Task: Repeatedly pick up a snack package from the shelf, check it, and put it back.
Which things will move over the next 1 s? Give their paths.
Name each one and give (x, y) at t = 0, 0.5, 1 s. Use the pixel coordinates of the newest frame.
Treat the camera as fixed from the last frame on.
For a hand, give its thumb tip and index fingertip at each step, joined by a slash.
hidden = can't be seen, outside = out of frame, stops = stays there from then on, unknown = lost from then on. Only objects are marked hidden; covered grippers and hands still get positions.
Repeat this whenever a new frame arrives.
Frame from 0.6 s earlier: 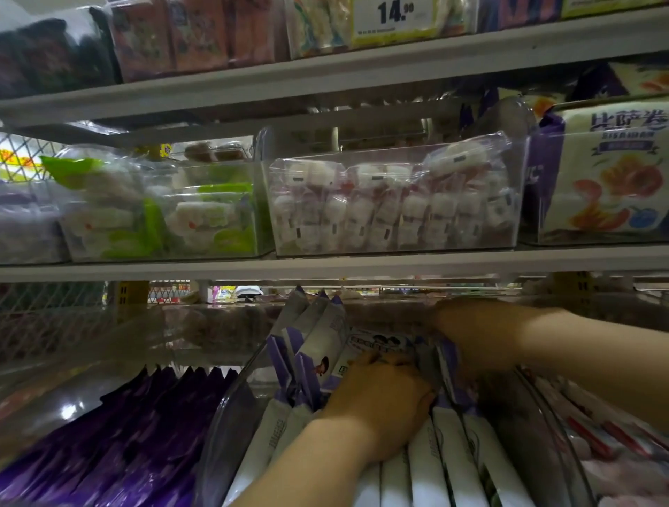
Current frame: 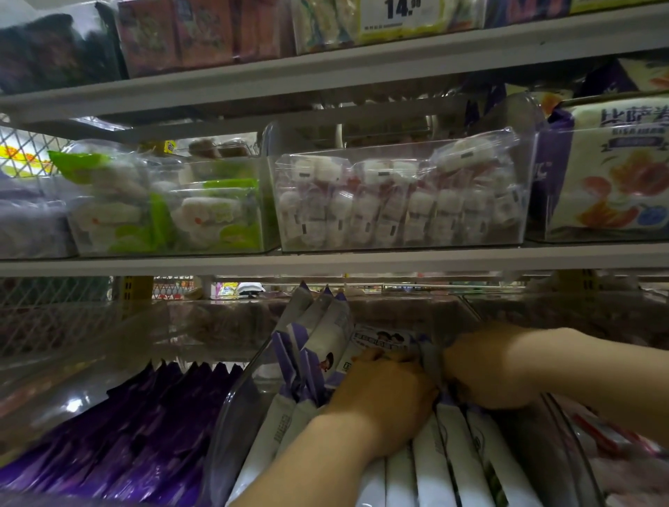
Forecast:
bunch of white and purple snack packs: (313, 341) (313, 341) (332, 336)
white and purple snack pack: (374, 350) (392, 366) hidden
left hand: (428, 381)/(423, 386) (401, 389)/(401, 339) (309, 381)/(317, 306)
right hand: (460, 386)/(461, 385) (430, 368)/(419, 363) (331, 385)/(344, 300)

